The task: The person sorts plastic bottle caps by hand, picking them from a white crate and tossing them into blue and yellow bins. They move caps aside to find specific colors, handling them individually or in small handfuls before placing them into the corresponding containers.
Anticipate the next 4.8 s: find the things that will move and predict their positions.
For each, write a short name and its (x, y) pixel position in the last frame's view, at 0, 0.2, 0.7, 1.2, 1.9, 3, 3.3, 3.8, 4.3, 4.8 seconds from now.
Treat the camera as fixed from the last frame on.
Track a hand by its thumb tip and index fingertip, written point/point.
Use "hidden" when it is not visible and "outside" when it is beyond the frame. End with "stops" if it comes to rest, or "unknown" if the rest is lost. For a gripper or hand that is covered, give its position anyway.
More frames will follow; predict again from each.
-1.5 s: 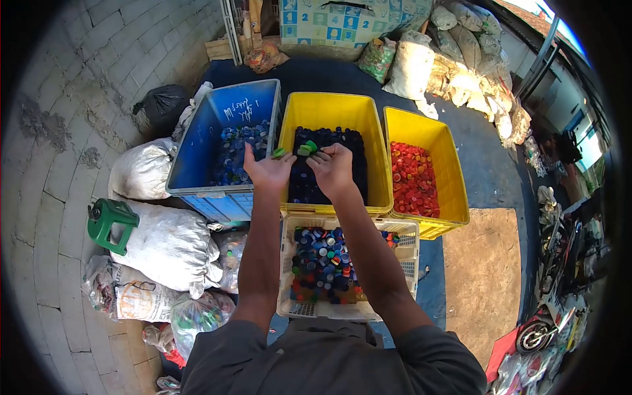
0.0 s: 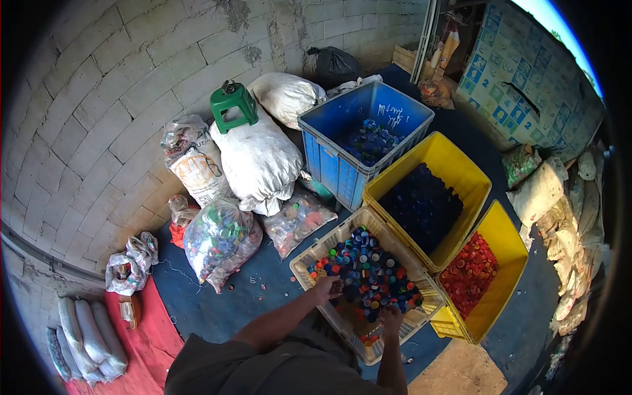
handful of dark blue bottle caps: hidden hidden hidden hidden hidden (374, 306) (377, 328) (388, 324) (401, 295) (395, 292)
handful of dark blue bottle caps: hidden hidden hidden hidden hidden hidden hidden (382, 279) (355, 284) (346, 286)
left hand: (338, 276)/(342, 280) (337, 275)/(340, 280) (337, 264)/(338, 267) (337, 264)/(331, 262) (327, 268)/(328, 268) (367, 280)/(366, 274) (383, 286)/(384, 274) (386, 283)/(385, 277) (358, 276)/(360, 276) (351, 276)/(353, 281)
right hand: (385, 310)/(388, 305) (384, 312)/(387, 308) (377, 298)/(381, 294) (373, 286)/(377, 282) (344, 248)/(354, 248) (378, 308)/(378, 300) (382, 328)/(383, 320) (394, 321)/(394, 316) (398, 293)/(401, 292) (393, 289)/(400, 291)

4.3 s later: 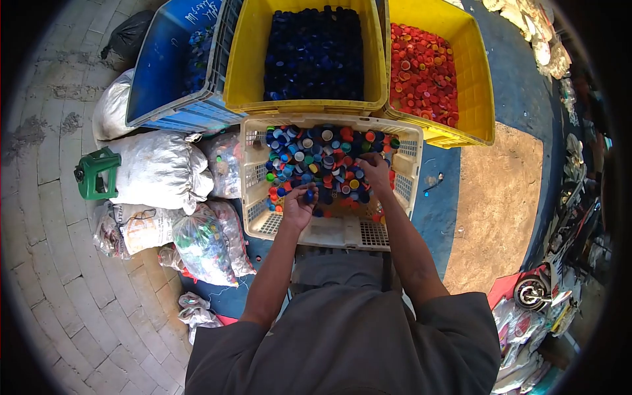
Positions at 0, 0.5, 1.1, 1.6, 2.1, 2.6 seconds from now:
handful of dark blue bottle caps: (366, 160) (359, 160) (354, 154) (363, 166) (367, 162) (389, 206)
handful of dark blue bottle caps: (309, 197) (304, 206) (310, 205) (326, 196) (321, 202) (356, 164)
left hand: (304, 188)/(307, 185) (299, 192)/(306, 194) (308, 194)/(312, 191) (331, 189)/(331, 190) (325, 194)/(325, 195) (363, 167)/(355, 162)
right hand: (361, 162)/(364, 155) (354, 159)/(363, 154) (346, 158)/(360, 150) (356, 166)/(365, 157) (360, 163)/(367, 156) (400, 206)/(393, 192)

